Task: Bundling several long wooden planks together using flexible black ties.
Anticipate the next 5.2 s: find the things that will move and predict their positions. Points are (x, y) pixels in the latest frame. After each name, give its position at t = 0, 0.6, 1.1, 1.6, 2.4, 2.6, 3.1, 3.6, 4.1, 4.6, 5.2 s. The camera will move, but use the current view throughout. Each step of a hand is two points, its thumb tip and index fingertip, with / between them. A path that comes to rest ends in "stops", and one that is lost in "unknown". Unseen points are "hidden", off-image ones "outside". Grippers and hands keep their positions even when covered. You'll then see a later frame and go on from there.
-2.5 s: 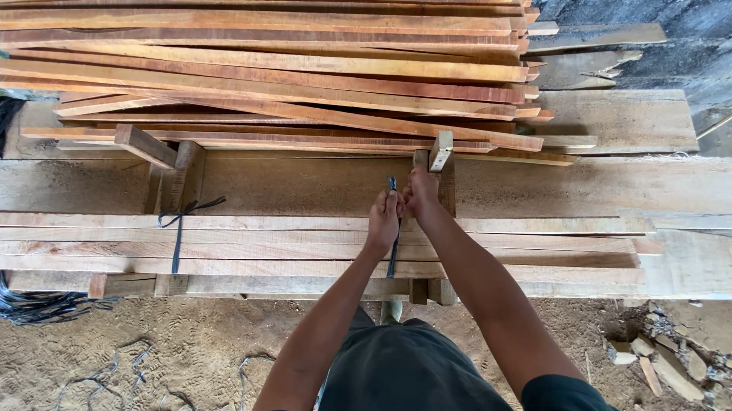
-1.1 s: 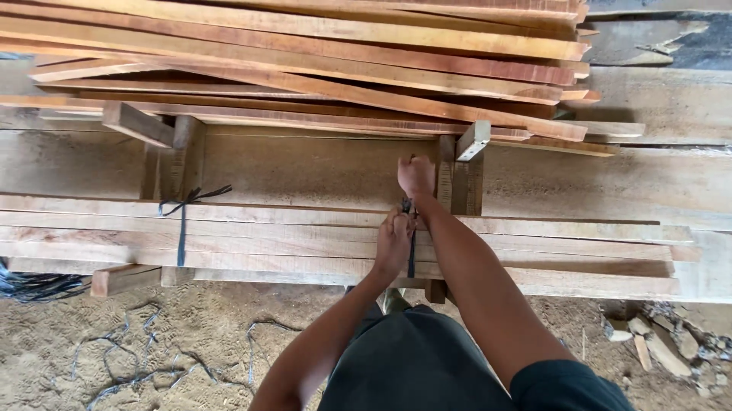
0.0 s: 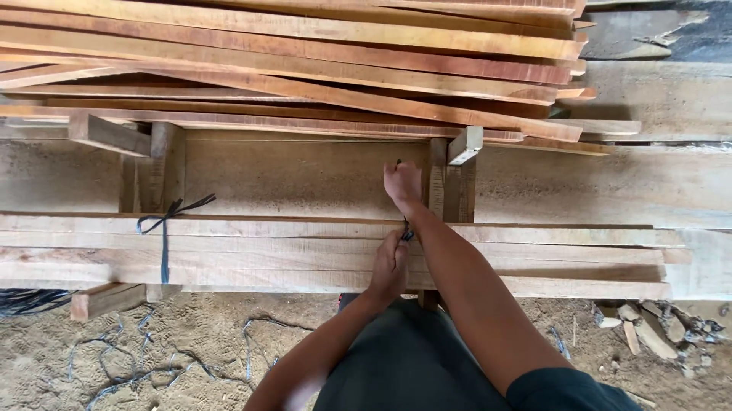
bundle of pale wooden planks: (288, 253) (288, 262) (288, 254) (288, 268) (286, 259) (285, 268) (288, 260) (287, 255) (291, 262) stops
left hand: (400, 241)/(412, 245) (397, 247)/(410, 254) (397, 241)/(410, 244) (398, 243)/(408, 259) (400, 246)/(411, 248) (392, 237)/(402, 252) (404, 245)/(411, 251) (410, 240)/(412, 248) (402, 203)/(403, 220) (392, 193)/(399, 203) (396, 215)/(395, 211)
right hand: (391, 167)/(394, 181) (407, 160)/(404, 184) (383, 170)/(387, 185) (408, 162)/(406, 183) (394, 168)/(395, 187) (401, 168)/(398, 188) (403, 159)/(400, 180) (396, 162)/(399, 179) (452, 208)/(446, 221) (425, 260)/(414, 244) (423, 246)/(405, 227)

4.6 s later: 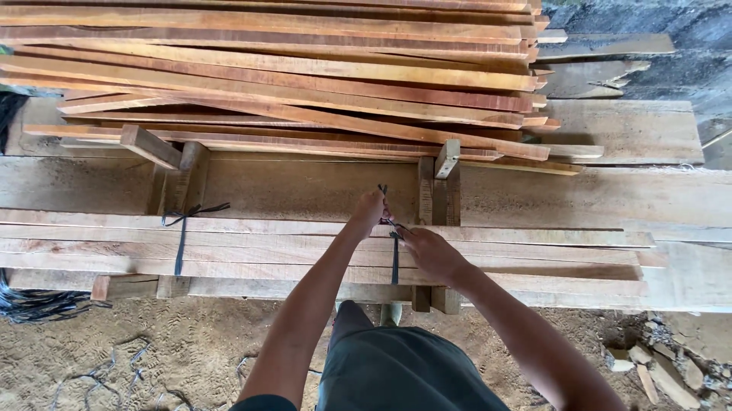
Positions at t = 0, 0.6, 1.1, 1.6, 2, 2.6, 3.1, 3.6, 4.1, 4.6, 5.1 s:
left hand: (384, 196)/(390, 205) (385, 211)/(385, 209) (397, 214)/(394, 231) (393, 208)/(400, 219) (399, 221)/(400, 211) (397, 221)/(397, 221) (395, 225)/(394, 223) (406, 221)/(396, 220) (406, 226)/(387, 209) (393, 226)/(386, 211) (397, 226)/(374, 213)
right hand: (409, 242)/(400, 230) (410, 240)/(394, 224) (407, 239)/(393, 221) (412, 240)/(401, 231) (418, 215)/(410, 207) (369, 181)/(375, 194) (395, 228)/(396, 210) (404, 227)/(402, 216) (406, 224)/(400, 214) (403, 224)/(399, 218) (405, 226)/(406, 227)

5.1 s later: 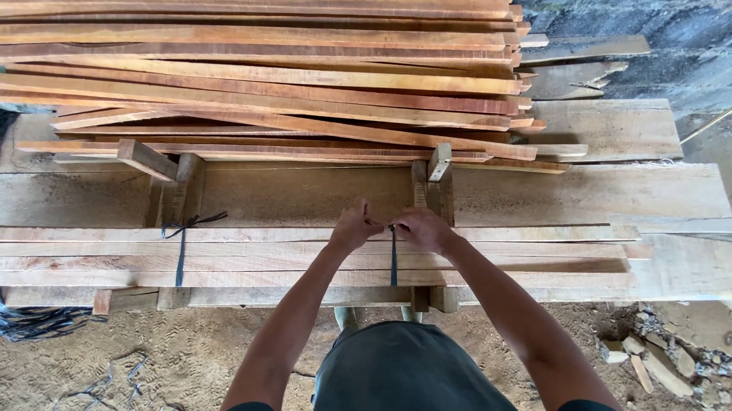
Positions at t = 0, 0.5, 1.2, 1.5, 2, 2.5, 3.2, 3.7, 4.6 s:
black plastic tie: (393, 239) (394, 237) (394, 237) (393, 236) (393, 235) (389, 233) (394, 238) (396, 240) (404, 255)
left hand: (389, 229)/(365, 216) (387, 227)/(375, 220) (390, 225)/(379, 220) (395, 228)/(388, 222) (389, 225)/(386, 224) (383, 230)/(381, 232) (390, 234)/(387, 238) (377, 231)/(375, 233) (323, 216)/(316, 210)
right hand: (396, 229)/(398, 229) (388, 225)/(392, 230) (398, 221)/(395, 221) (392, 218)/(390, 217) (395, 217)/(395, 214) (396, 220)/(395, 214) (381, 199)/(398, 207) (386, 198)/(397, 205) (395, 216)/(410, 205)

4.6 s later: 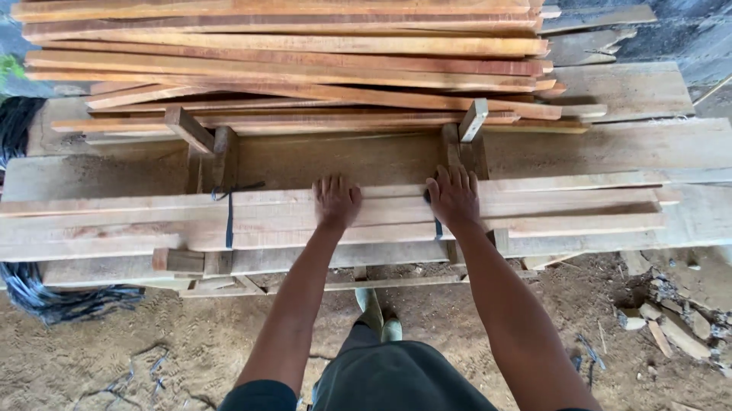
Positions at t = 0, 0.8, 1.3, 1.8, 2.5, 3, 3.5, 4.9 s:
bundle of pale wooden planks: (337, 217) (330, 216) (327, 217) (331, 185) (327, 167) (331, 162) (334, 160) (338, 164)
black plastic tie: (436, 217) (432, 191) (432, 191) (438, 176) (425, 171) stops
left hand: (354, 185)/(346, 180) (255, 235)/(274, 203) (247, 231)/(269, 205) (245, 210)/(253, 169) (247, 192)/(240, 142) (257, 154)/(250, 151) (259, 149)/(251, 146) (256, 145)/(255, 159)
right hand: (429, 176)/(440, 167) (430, 240)/(424, 200) (433, 242)/(423, 202) (436, 199)/(433, 153) (410, 186)/(430, 135) (409, 146)/(430, 147) (413, 141)/(428, 140) (420, 136)/(431, 152)

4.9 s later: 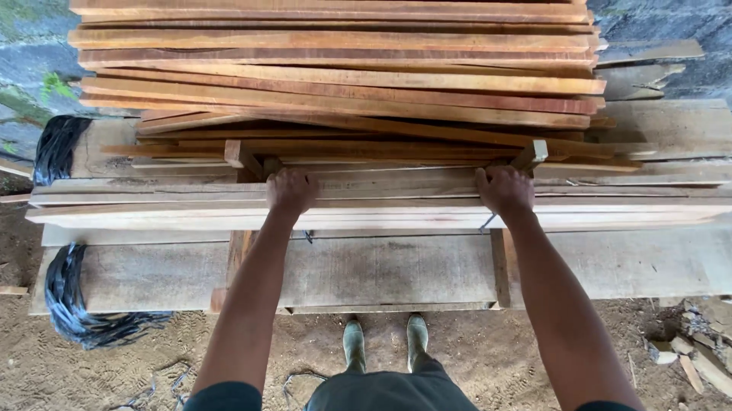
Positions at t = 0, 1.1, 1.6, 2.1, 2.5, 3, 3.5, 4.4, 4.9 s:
bundle of pale wooden planks: (393, 200) (393, 198) (379, 204) (383, 207) (382, 210) (384, 216) (379, 213) (390, 217) (390, 213)
left hand: (307, 176)/(305, 189) (317, 181)/(311, 182) (466, 224)/(459, 178) (460, 223)/(455, 182) (457, 226)/(456, 188) (506, 227)/(514, 187) (505, 224)/(511, 187) (551, 226)/(546, 190) (547, 225)/(544, 191)
right hand: (480, 173)/(490, 188) (486, 173)/(490, 194) (470, 195)/(465, 184) (570, 222)/(590, 177) (564, 221)/(584, 183) (568, 223)/(590, 186) (639, 225)/(649, 180) (642, 228)/(653, 189) (635, 224)/(664, 189)

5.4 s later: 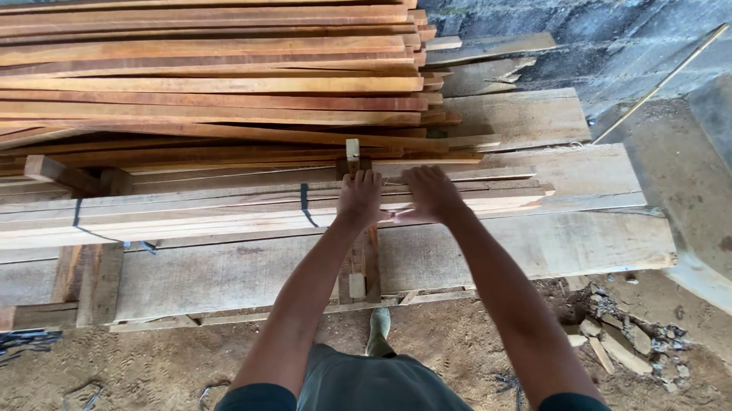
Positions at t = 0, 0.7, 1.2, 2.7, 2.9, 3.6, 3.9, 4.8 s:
bundle of pale wooden planks: (194, 213) (208, 206) (230, 203) (198, 211) (192, 212) (194, 215) (188, 212) (65, 230)
left hand: (383, 217)/(376, 182) (203, 228)/(195, 179) (211, 228)/(206, 185) (55, 244)/(38, 188) (39, 243)/(16, 199) (39, 242)/(18, 201) (40, 242)/(17, 200) outside
right hand: (403, 219)/(407, 182) (374, 216)/(389, 178) (269, 222)/(275, 183) (153, 230)/(158, 185) (151, 232)/(157, 186) (163, 231)/(168, 193) (162, 231)/(160, 193) outside/(12, 204)

